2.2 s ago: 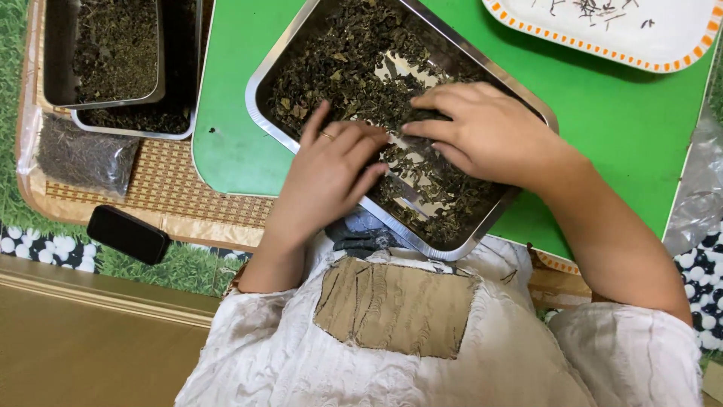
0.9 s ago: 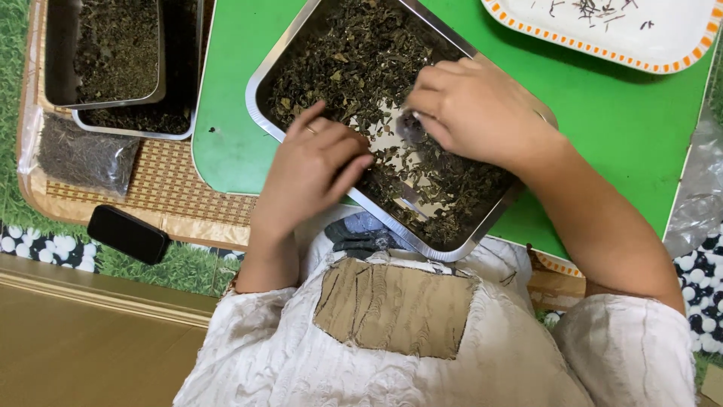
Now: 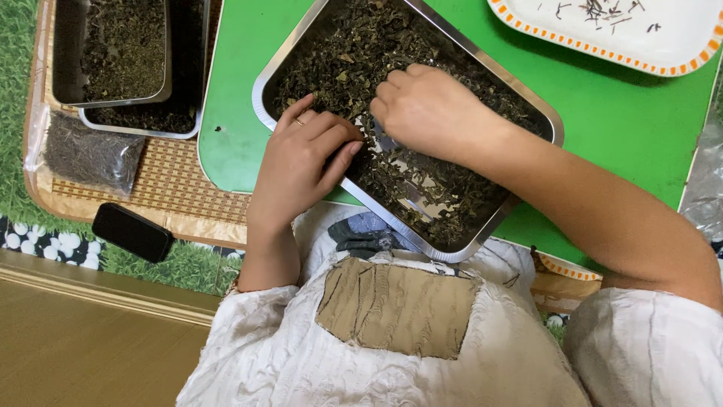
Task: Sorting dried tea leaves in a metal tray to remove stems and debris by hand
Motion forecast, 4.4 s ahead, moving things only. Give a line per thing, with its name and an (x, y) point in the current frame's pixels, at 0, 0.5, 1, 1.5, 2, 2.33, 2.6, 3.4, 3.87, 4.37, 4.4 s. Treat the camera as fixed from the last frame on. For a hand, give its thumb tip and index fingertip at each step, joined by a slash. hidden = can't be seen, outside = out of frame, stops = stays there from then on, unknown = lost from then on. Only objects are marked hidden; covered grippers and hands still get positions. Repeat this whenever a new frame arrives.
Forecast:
pile of dried tea leaves: (364, 90) (394, 97) (394, 97) (375, 99) (377, 92) (372, 95) (375, 94) (380, 95) (377, 95) (394, 100) (394, 100)
left hand: (358, 142)/(359, 142) (363, 142)/(366, 137) (364, 142)/(363, 138) (366, 145)/(366, 141) (373, 148)/(372, 140) stops
right hand: (390, 116)/(390, 115) (476, 61)/(472, 60) (553, 15)/outside (426, 149)/(400, 83) (424, 118)/(393, 95) (437, 109)/(415, 98) (409, 104)/(412, 96) (441, 98)/(434, 94) (416, 86)/(402, 81) (477, 31)/(477, 26) (479, 30)/(477, 24)

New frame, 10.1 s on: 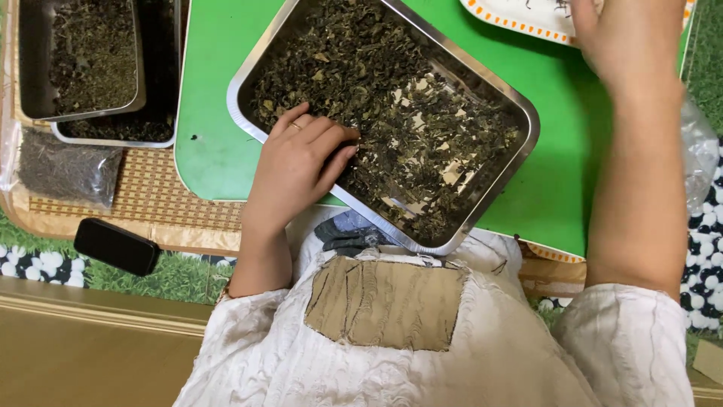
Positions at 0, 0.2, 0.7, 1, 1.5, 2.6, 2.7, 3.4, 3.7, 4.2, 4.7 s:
left hand: (356, 146)/(355, 140) (355, 146)/(354, 139) (357, 147)/(355, 139) (356, 147)/(354, 140) (425, 222)/(433, 197) (385, 172)/(390, 156) (392, 180)/(399, 164) (374, 171)/(370, 153) (367, 164)/(369, 146) (360, 157)/(361, 144) (359, 158)/(361, 146)

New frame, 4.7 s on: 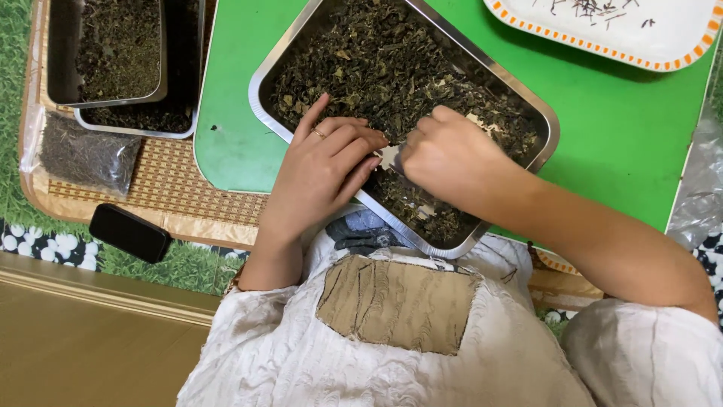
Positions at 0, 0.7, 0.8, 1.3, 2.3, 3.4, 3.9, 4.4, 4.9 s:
left hand: (381, 157)/(383, 145) (389, 163)/(388, 155) (390, 166)/(389, 156) (396, 172)/(392, 164) (402, 180)/(400, 170) (405, 183)/(406, 171) (417, 190)/(410, 157) (411, 186)/(411, 159) (397, 177)/(403, 157)
right hand: (423, 159)/(424, 166) (562, 39)/(555, 39) (558, 41)/(556, 38) (452, 155)/(412, 130) (429, 167)/(428, 167) unknown

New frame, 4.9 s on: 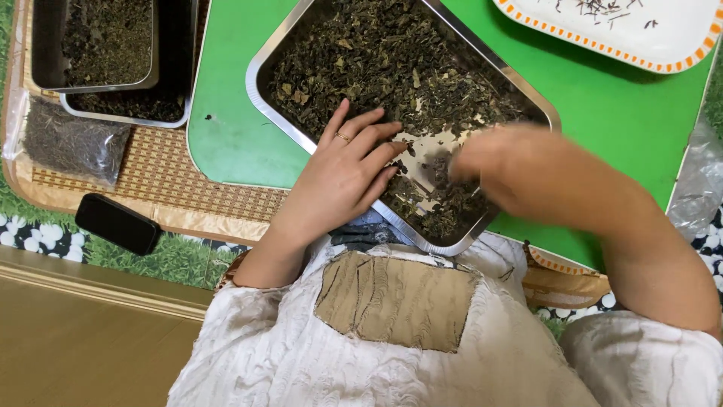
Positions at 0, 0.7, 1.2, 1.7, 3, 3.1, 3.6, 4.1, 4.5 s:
left hand: (397, 170)/(403, 150) (399, 208)/(407, 205) (392, 172)/(390, 157) (429, 209)/(432, 185) (396, 162)/(386, 160) (398, 162)/(387, 160) (395, 160)/(383, 158) (409, 174)/(415, 162) (401, 161)/(395, 143)
right hand: (488, 182)/(459, 183) (483, 134)/(455, 127) (459, 160)/(445, 158) (450, 165)/(453, 161) (454, 154)/(458, 145) (459, 148)/(462, 137) (432, 160)/(438, 162) (573, 19)/(561, 6) (433, 139)/(426, 133)

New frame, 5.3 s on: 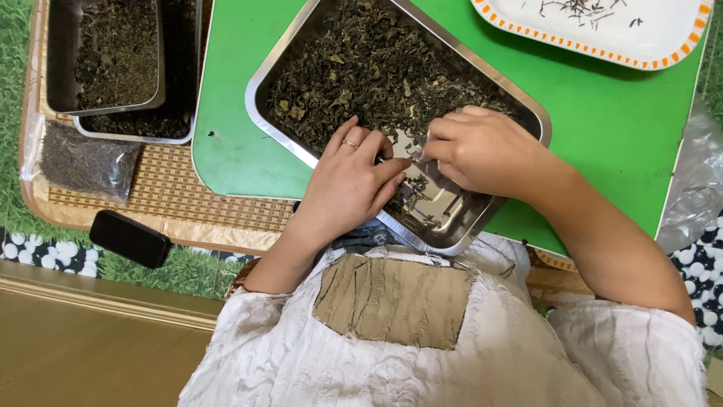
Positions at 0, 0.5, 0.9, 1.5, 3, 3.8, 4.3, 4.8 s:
left hand: (403, 173)/(401, 166) (401, 171)/(391, 166) (375, 151)/(357, 152) (395, 202)/(405, 192) (357, 162)/(369, 154) (397, 172)/(393, 151) (425, 208)/(415, 184) (412, 187)/(406, 156)
right hand: (438, 159)/(439, 155) (420, 150)/(427, 149) (407, 146)/(408, 145) (577, 26)/(576, 5) (574, 36)/(564, 30) (451, 147)/(443, 135) (460, 140)/(450, 136) (463, 174)/(465, 168)

